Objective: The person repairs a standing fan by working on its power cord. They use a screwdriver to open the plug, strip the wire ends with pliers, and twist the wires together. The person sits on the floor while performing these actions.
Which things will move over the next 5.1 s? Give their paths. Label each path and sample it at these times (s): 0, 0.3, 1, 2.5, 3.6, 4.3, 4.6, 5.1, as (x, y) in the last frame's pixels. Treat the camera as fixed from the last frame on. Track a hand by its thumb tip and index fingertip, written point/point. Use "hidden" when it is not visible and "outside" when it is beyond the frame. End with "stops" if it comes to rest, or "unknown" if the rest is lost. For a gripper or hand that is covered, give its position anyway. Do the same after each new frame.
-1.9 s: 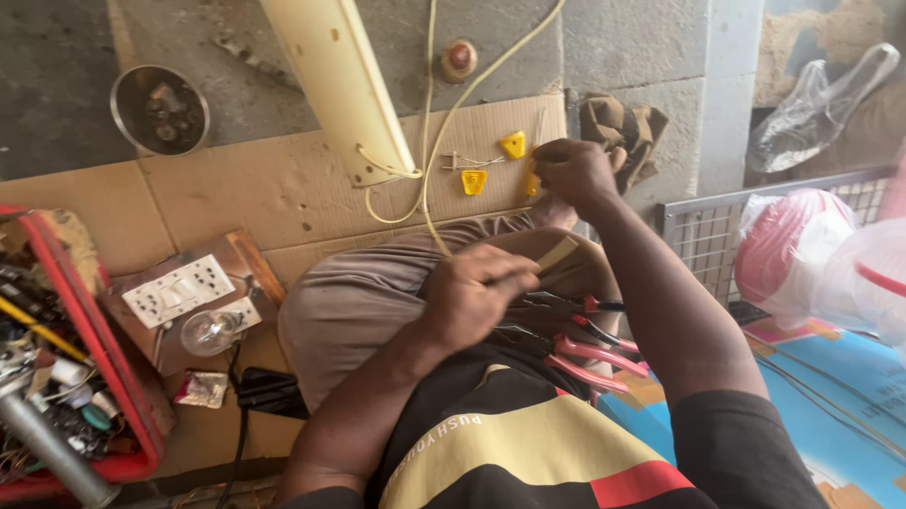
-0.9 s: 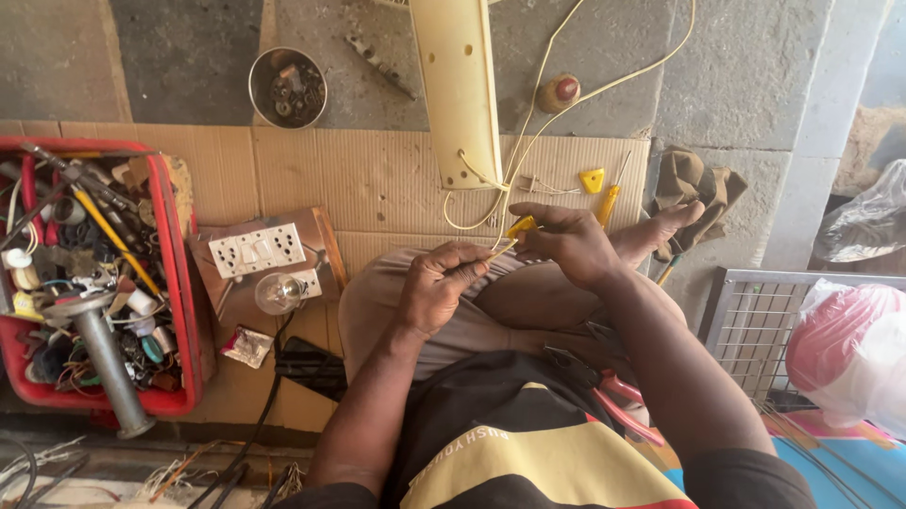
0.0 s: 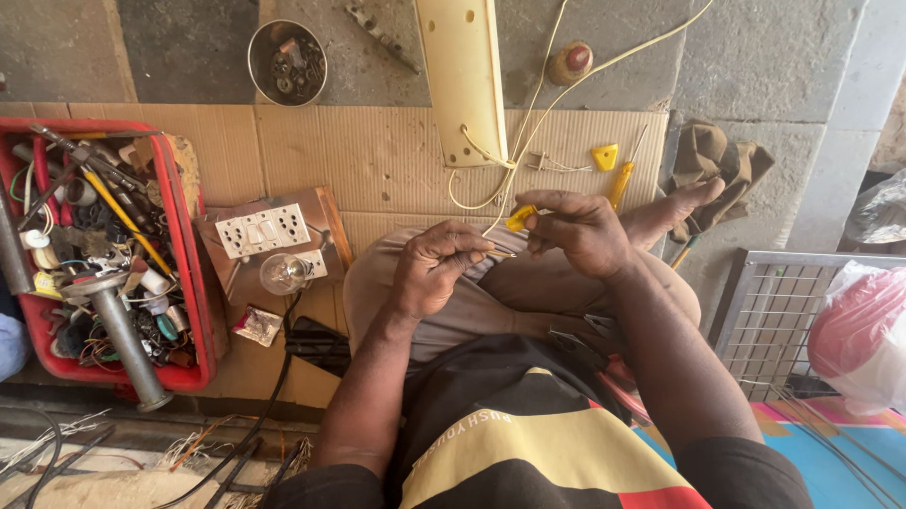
cream fan power cord: (559, 98) (560, 98) (560, 97) (566, 90) (585, 73) (612, 76) (619, 87) (628, 89)
yellow plug shell half: (521, 218) (523, 239) (515, 260) (510, 208) (537, 194) stops
pliers with red, blue and black handles: (649, 342) (649, 342) (649, 342) (649, 342) (649, 342) (649, 342) (632, 342) (826, 369)
left hand: (482, 255)/(488, 248) (480, 252)/(485, 246) (473, 242)/(482, 236) (492, 220)/(496, 216) (480, 208)/(487, 212) (449, 205)/(455, 199) (456, 200)/(461, 197) (505, 207)/(507, 206)
right hand: (528, 219)/(515, 199) (531, 245)/(512, 219) (514, 234)/(498, 238) (525, 193)/(508, 179) (531, 189)/(523, 172) (644, 311)/(659, 303) (612, 342)/(620, 334) (699, 342)/(672, 325)

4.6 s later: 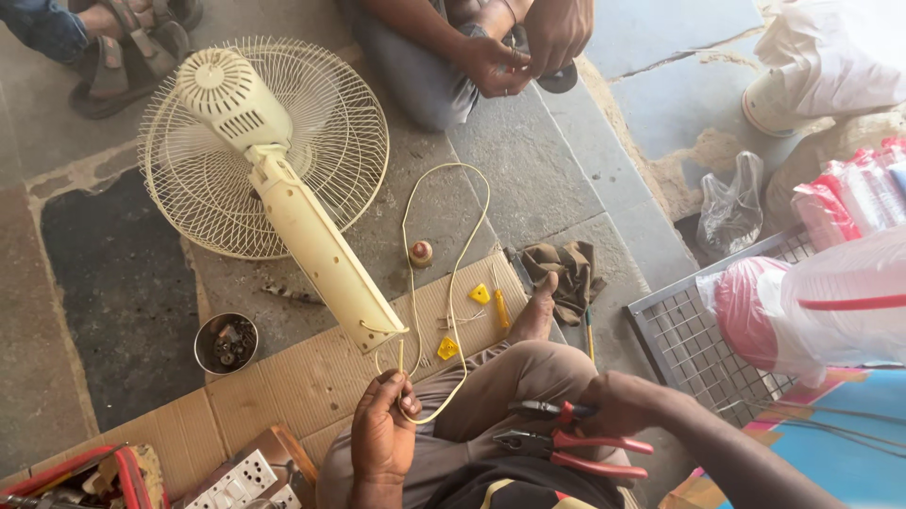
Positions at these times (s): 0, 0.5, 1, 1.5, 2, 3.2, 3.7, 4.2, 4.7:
pliers with red, blue and black handles: (563, 411) (619, 329) (511, 378) (513, 389) (510, 391) (509, 393) (519, 394) (515, 396) (494, 374)
left hand: (394, 380)/(398, 376) (427, 363)/(429, 362) (451, 361)/(449, 359) (459, 359)/(453, 360) (461, 359)/(453, 361) (458, 361)/(452, 364) (458, 358)/(457, 362) (453, 360)/(458, 353) (444, 351)/(445, 350)
right hand: (584, 433)/(590, 424) (606, 383)/(587, 383) (526, 430)/(517, 421) (543, 444)/(520, 430) (542, 449)/(517, 432) (547, 446)/(531, 450) (571, 463)/(558, 454) (553, 457)/(551, 450) (530, 422)/(504, 384)

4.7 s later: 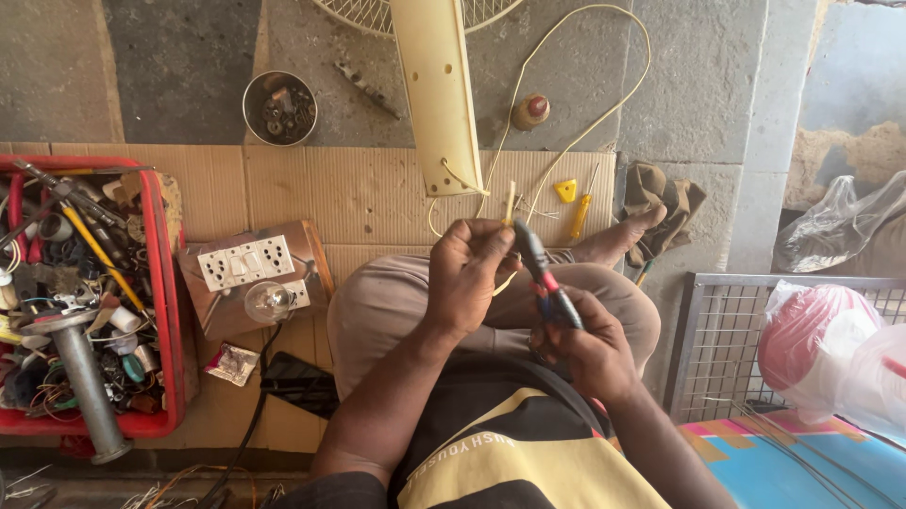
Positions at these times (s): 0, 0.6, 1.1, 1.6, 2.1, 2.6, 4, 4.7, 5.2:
pliers with red, blue and black handles: (544, 279) (556, 288) (556, 292) (559, 293) (556, 292) (547, 287) (534, 288) (541, 273) (534, 262)
left hand: (507, 232)/(507, 231) (527, 246)/(530, 245) (527, 246)/(529, 246) (516, 247)/(525, 234) (518, 253)/(520, 236) (517, 244)/(516, 238) (505, 240)/(506, 232) (537, 261)/(494, 266) (526, 250)/(491, 269)
right hand: (553, 337)/(545, 290) (554, 350)/(541, 307) (555, 355)/(543, 349) (558, 356)/(548, 347) (566, 353)/(543, 334) (556, 349)/(535, 326) (548, 351)/(534, 352) (569, 323)/(560, 324) (554, 308)/(552, 308)

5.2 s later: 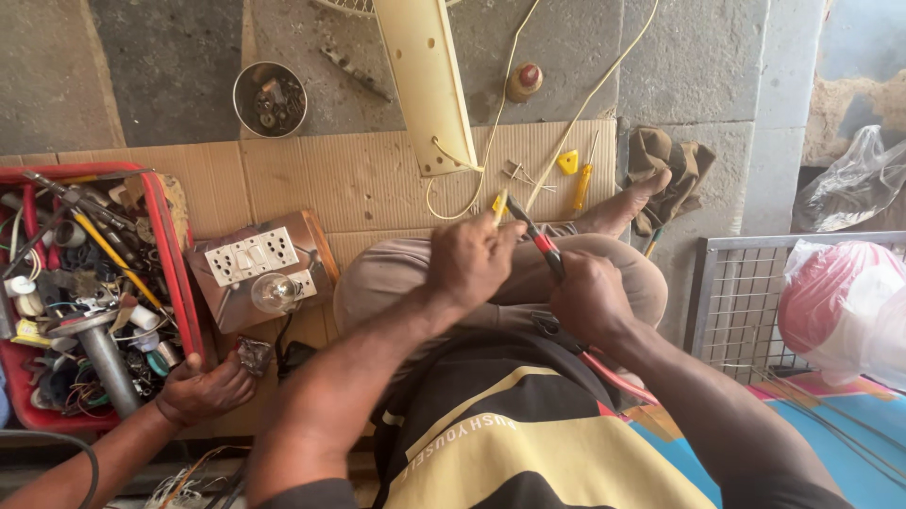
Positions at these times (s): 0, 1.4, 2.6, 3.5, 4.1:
cream fan power cord: (580, 110) (579, 115) (531, 155) (569, 141) (569, 136)
pliers with red, blue and black handles: (538, 238) (677, 187) (636, 199) (531, 242) (525, 264)
pinkish-red-handled pliers: (597, 362) (439, 250) (133, 260) stops
left hand: (527, 225)/(494, 247) (397, 266)/(407, 265) (381, 191)/(373, 163) (480, 209)/(484, 190) (476, 210)/(479, 213)
right hand: (562, 283)/(559, 283) (660, 207)/(666, 185) (619, 263)/(607, 236) (544, 313)/(526, 298) (560, 333)/(536, 322)

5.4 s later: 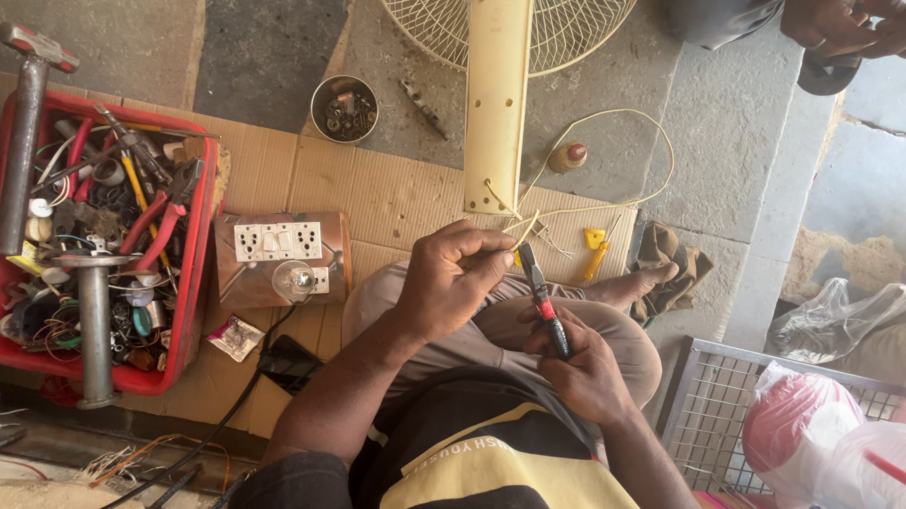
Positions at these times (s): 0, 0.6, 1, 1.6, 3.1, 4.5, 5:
cream fan power cord: (606, 206) (607, 206) (607, 206) (608, 207) (635, 220) (604, 210) (606, 211)
pliers with red, blue and black handles: (542, 301) (543, 299) (543, 300) (545, 303) (531, 281) (476, 293) (466, 286)
left hand: (506, 258)/(512, 247) (508, 254)/(511, 244) (507, 254)/(510, 245) (512, 260)/(519, 254) (505, 245)/(508, 239) (469, 269)/(433, 271) (468, 260)/(437, 273)
right hand: (547, 369)/(533, 355) (549, 368)/(535, 351) (549, 369)/(525, 332) (539, 355)/(532, 353) (527, 323)/(522, 323) (479, 311)/(479, 317) (467, 288)/(478, 300)

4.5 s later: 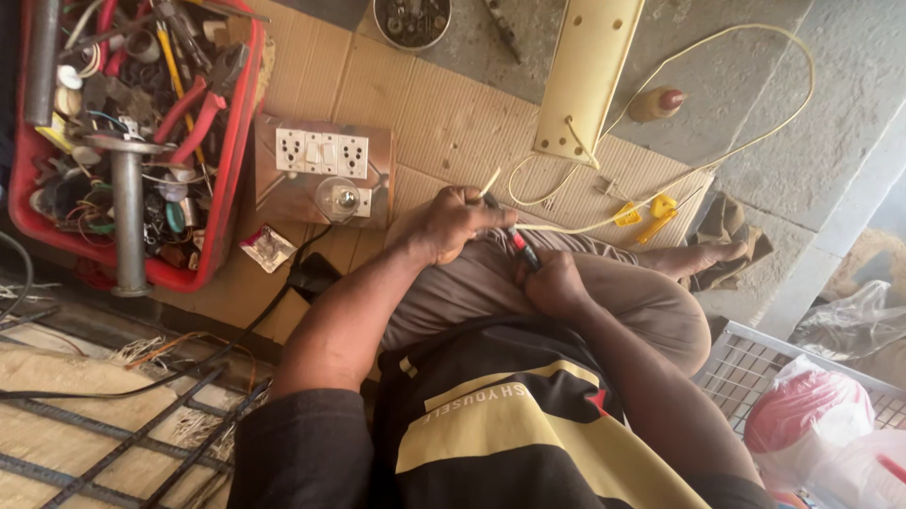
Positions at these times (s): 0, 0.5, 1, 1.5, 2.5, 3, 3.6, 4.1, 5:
cream fan power cord: (687, 173) (685, 174) (690, 172) (696, 173) (738, 191) (738, 183) (728, 189) stops
pliers with red, blue and black handles: (517, 240) (508, 232) (532, 214) (525, 227) (627, 161) (631, 156) (587, 241) (588, 248) (568, 240)
left hand: (519, 214)/(480, 211) (517, 205)/(482, 214) (509, 222)/(467, 217) (497, 187)/(487, 178) (534, 230)/(558, 258) (542, 235)/(553, 233) (527, 198)/(542, 199) (514, 191)/(518, 174) (534, 191)/(544, 171)
right hand: (517, 259)/(515, 266) (508, 234)/(517, 248) (522, 246)/(516, 252) (522, 267)/(515, 258) (579, 224)/(571, 215) (581, 212)/(572, 204) (578, 292)/(570, 267) (582, 302)/(573, 279) (568, 294)/(554, 274)

